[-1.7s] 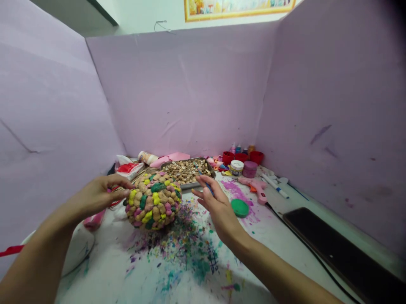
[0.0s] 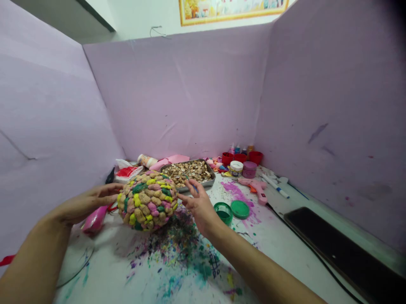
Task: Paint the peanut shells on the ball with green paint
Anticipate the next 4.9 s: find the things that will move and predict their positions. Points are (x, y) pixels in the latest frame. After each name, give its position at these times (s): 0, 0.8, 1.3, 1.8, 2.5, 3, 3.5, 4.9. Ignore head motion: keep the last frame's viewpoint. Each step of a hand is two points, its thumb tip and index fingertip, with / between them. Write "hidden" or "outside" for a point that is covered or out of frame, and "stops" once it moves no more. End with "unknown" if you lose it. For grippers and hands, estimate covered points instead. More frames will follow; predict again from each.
colorful peanut shell ball: (147, 201) (158, 203) (164, 204) (165, 203) (165, 204) (165, 204) (166, 204) hidden
thin blue paintbrush: (194, 187) (223, 168) (227, 200) (227, 199) (226, 199) (226, 199) (225, 200) (218, 198)
right hand: (187, 206)/(189, 181) (222, 168)/(218, 168) (224, 190)/(230, 203) (223, 193)/(230, 206) (222, 191)/(229, 205) (222, 192)/(230, 206) (221, 193)/(229, 206) (221, 195)/(212, 206)

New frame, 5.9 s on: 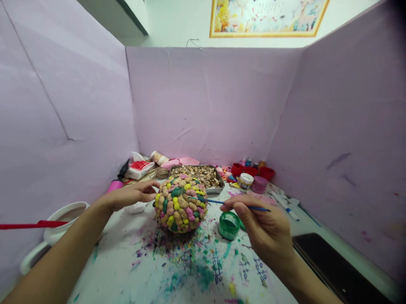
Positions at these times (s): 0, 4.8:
thin blue paintbrush: (235, 205) (249, 197)
right hand: (235, 204)/(226, 208) (248, 188)/(249, 203)

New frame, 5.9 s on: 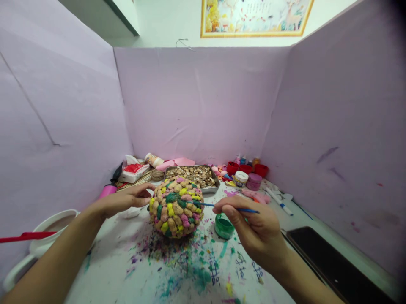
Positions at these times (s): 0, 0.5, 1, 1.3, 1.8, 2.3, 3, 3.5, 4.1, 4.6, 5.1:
colorful peanut shell ball: (176, 208) (177, 208) (177, 208) (176, 208) (177, 208) (176, 207) (177, 207) (177, 209) (178, 209) (170, 205) (167, 203)
thin blue paintbrush: (223, 207) (223, 208) (218, 213) (218, 216) (219, 216) (216, 217) (222, 214) (227, 212) (220, 217) (216, 201) (210, 201)
left hand: (151, 201)/(160, 189) (152, 201)/(161, 189) (153, 201)/(161, 190) (153, 202)/(160, 193) (152, 201)/(161, 191) (152, 201)/(161, 190) (152, 202)/(161, 189) (155, 202)/(161, 195) (154, 204)/(161, 194) (144, 201)/(152, 187) (142, 199)/(148, 189)
right hand: (226, 207)/(217, 211) (225, 208)/(215, 213) (220, 215)/(210, 219) (219, 219)/(209, 223) (218, 219)/(208, 223) (217, 218)/(207, 222) (224, 215)/(216, 220) (225, 213)/(215, 217) (219, 218)/(212, 222) (210, 211)/(208, 188) (204, 224)/(204, 193)

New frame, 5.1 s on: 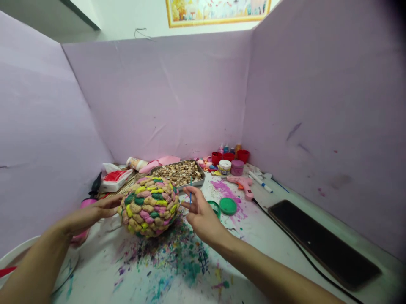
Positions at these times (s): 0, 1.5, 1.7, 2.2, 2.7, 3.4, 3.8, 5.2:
colorful peanut shell ball: (149, 207) (155, 203) (158, 204) (161, 203) (161, 203) (161, 203) (161, 203) (156, 204)
thin blue paintbrush: (191, 196) (196, 187) (195, 189) (206, 179) (215, 195) (216, 197) (215, 198) (226, 198)
right hand: (187, 220)/(184, 190) (189, 211)/(187, 182) (189, 212)/(187, 184) (195, 187)/(194, 175) (208, 191)/(217, 204) (209, 194)/(216, 207) (207, 196)/(215, 209) (193, 206)/(182, 189)

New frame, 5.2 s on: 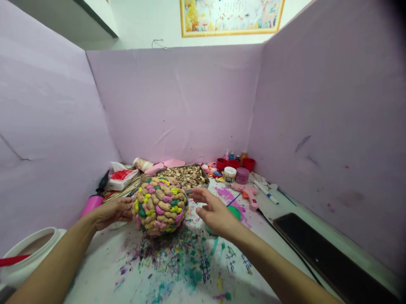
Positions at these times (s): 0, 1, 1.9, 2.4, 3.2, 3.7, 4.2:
colorful peanut shell ball: (160, 206) (124, 228) (130, 221) (134, 219) (137, 213) (149, 215) (149, 214)
left hand: (138, 206)/(141, 204) (97, 217)/(110, 189) (106, 222)/(120, 195) (106, 214)/(119, 195) (117, 201)/(123, 192) (132, 209)/(133, 188) (132, 213)/(138, 188)
right hand: (198, 211)/(188, 192) (183, 228)/(181, 202) (175, 223)/(178, 204) (177, 226)/(174, 208) (176, 227)/(172, 204) (183, 228)/(173, 207) (184, 227)/(174, 206)

